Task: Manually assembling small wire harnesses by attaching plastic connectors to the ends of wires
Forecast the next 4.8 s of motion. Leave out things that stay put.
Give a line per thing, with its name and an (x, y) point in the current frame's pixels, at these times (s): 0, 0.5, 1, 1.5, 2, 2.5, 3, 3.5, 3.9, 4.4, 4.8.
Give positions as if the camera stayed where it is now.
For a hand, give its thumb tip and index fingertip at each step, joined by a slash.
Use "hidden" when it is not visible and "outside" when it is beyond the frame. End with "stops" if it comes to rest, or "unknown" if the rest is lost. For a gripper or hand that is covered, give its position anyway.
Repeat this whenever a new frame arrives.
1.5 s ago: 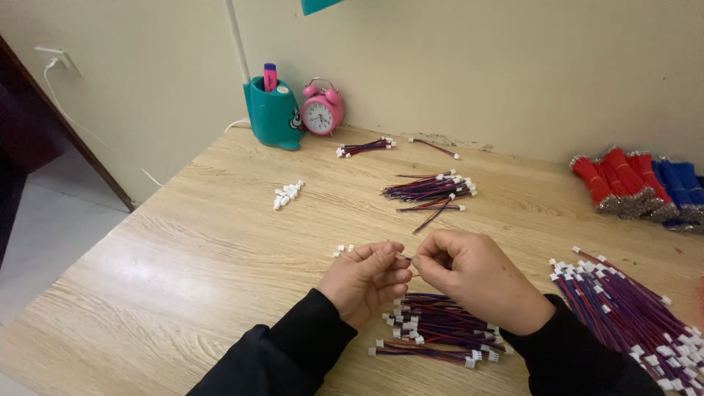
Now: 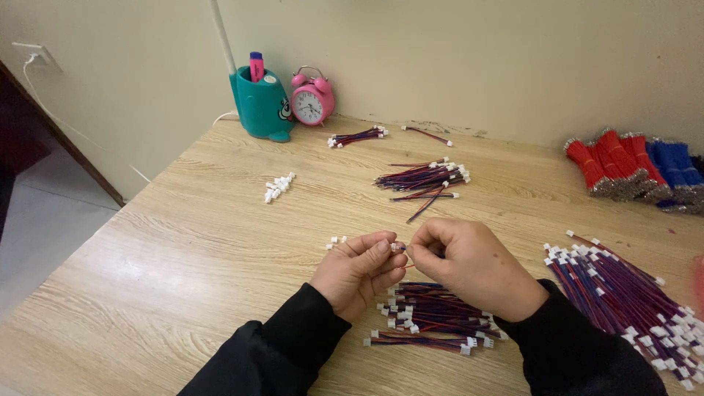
red and blue wire harness: (411, 253) (413, 254) (408, 251) (410, 248) (412, 249) (411, 249) (408, 250) (405, 250) (435, 270) (437, 274) (437, 280)
red and blue wire harness: (425, 197) (425, 197) (425, 197) (425, 197) (425, 197) (425, 197) (425, 197) (425, 197) (425, 197) (425, 196) (437, 189)
small white plastic connector: (396, 246) (400, 248) (393, 244) (389, 245) (388, 245) (388, 245) (390, 247) (387, 247) (396, 259) (408, 274) (407, 279)
left hand: (386, 244)/(393, 238) (391, 247)/(394, 240) (387, 243)/(390, 237) (384, 242)/(391, 239) (382, 242)/(389, 240) (382, 242)/(389, 239) (384, 244)/(389, 241) (382, 244)/(386, 242) (401, 262)/(401, 259) (403, 270)/(406, 272) (382, 241)/(386, 227)
right hand: (411, 250)/(415, 256) (410, 251)/(414, 256) (404, 248)/(402, 252) (401, 253)/(405, 254) (406, 253)/(417, 257) (406, 251)/(413, 256) (401, 252)/(408, 256) (395, 249)/(402, 255) (448, 214)/(444, 209) (447, 195)/(446, 194) (457, 193)/(457, 194)

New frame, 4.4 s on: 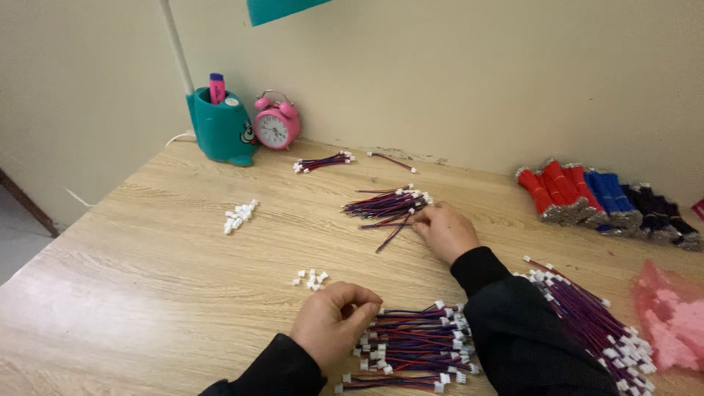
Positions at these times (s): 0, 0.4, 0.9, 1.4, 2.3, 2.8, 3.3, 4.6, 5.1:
red and blue wire harness: (394, 224) (407, 224) (377, 311) (378, 311) (373, 304) (384, 279) (392, 268) (382, 294) (376, 293)
left hand: (376, 306)/(378, 307) (355, 281)/(359, 265) (382, 301)/(380, 277) (379, 300)/(379, 309) (376, 296)/(378, 300) (348, 282)/(351, 281) (349, 278)/(351, 281) (363, 284)/(365, 281) (365, 286)/(365, 284)
right hand: (415, 224)/(414, 222) (427, 226)/(427, 227) (389, 304)/(383, 276) (388, 308)/(384, 279) (378, 299)/(379, 302) (426, 264)/(421, 265) (438, 243)/(433, 252) (396, 286)/(391, 294) (389, 285)/(386, 294)

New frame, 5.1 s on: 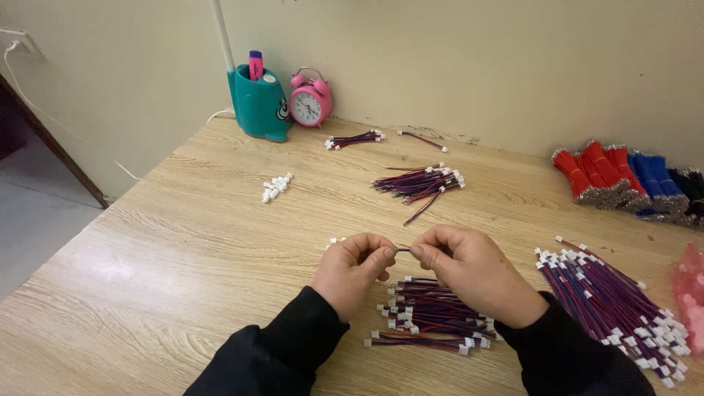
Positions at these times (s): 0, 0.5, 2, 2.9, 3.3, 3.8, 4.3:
red and blue wire harness: (407, 250) (404, 257) (415, 258) (415, 262) (407, 262) (408, 256) (402, 252)
left hand: (393, 250)/(394, 249) (392, 248)/(395, 251) (382, 249)/(390, 244) (391, 256)/(395, 249) (394, 256)/(398, 252) (382, 245)/(389, 243) (379, 245)/(386, 245)
right hand: (418, 247)/(414, 256) (409, 255)/(409, 257) (416, 259)/(415, 265) (413, 262)/(418, 270) (410, 261)/(411, 267) (413, 262)/(409, 261) (400, 269)/(399, 274)

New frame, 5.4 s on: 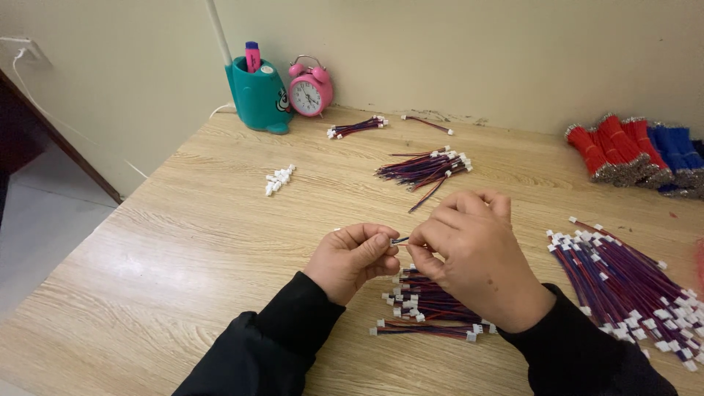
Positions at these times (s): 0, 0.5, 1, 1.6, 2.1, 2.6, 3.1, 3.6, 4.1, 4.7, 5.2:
red and blue wire harness: (405, 241) (405, 243) (444, 263) (443, 260) (440, 266) (440, 266) (440, 266) hidden hidden hidden hidden
red and blue wire harness: (429, 194) (429, 194) (429, 194) (431, 198) (431, 192) (406, 243) (401, 227) (410, 245) (404, 233) (402, 249) (406, 235)
red and blue wire harness: hidden hidden hidden hidden (443, 187) (426, 203) (446, 190) stops
small white plastic connector: (392, 241) (396, 241) hidden hidden (412, 267) (412, 267) (412, 267) hidden hidden hidden hidden
left hand: (385, 239)/(393, 236) (390, 239)/(396, 239) (415, 258)/(415, 263) (412, 259)/(416, 260) (407, 248)/(408, 244) (402, 244)/(403, 243) (395, 239)/(406, 241) (412, 251)/(421, 237) (400, 242)/(403, 241) (397, 251)/(398, 250) (391, 234)/(394, 234)
right hand: (413, 239)/(422, 253) (405, 243)/(413, 249) (482, 168)/(475, 165) (442, 189)/(444, 191) (448, 194)/(458, 202) (411, 245)/(416, 241) (453, 202)/(454, 197) (412, 227)/(414, 242) (422, 214)/(417, 220) (404, 243)/(413, 249) (416, 229)/(417, 237)

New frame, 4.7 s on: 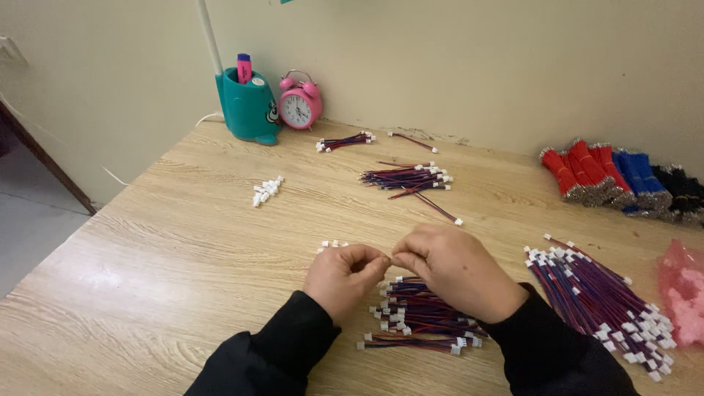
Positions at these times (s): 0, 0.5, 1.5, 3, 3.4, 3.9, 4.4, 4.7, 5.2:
red and blue wire harness: (392, 260) (396, 246) (391, 250) (392, 256) (402, 255) (399, 258) stops
left hand: (384, 262)/(385, 262) (378, 246)/(381, 246) (379, 247)/(386, 249) (378, 244)/(381, 251) (312, 212)/(316, 210) (351, 258)/(352, 250) (379, 255)/(379, 243) stops
right hand: (392, 254)/(400, 260) (404, 241)/(405, 249) (396, 245)/(393, 252) (398, 252)/(397, 258) (403, 248)/(402, 255) (400, 253)/(399, 259) (403, 257)/(406, 264) stops

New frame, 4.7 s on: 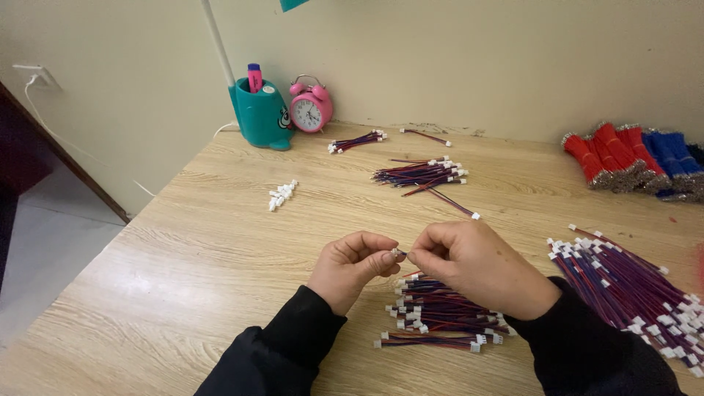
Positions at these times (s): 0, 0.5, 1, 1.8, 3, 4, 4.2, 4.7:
red and blue wire harness: (412, 260) (415, 259) (414, 260) (408, 250) (404, 248) (443, 271) stops
red and blue wire harness: (453, 202) (453, 202) (453, 202) (453, 202) (453, 202) (453, 202) (458, 208) (413, 225)
small white plastic connector: (395, 252) (396, 253) (398, 254) (393, 249) (389, 247) (416, 270) stops
left hand: (394, 257)/(394, 244) (395, 257)/(395, 246) (396, 259)/(394, 246) (389, 251)/(388, 241) (384, 248)/(386, 240) (409, 267)/(413, 263) (399, 258)/(405, 253) (409, 260)/(395, 224)
right hand: (415, 259)/(418, 266) (415, 256)/(421, 263) (414, 257)/(420, 264) (405, 247)/(398, 251) (401, 248)/(413, 257) (474, 214)/(477, 219) (483, 207)/(483, 203) (437, 223)/(432, 216)

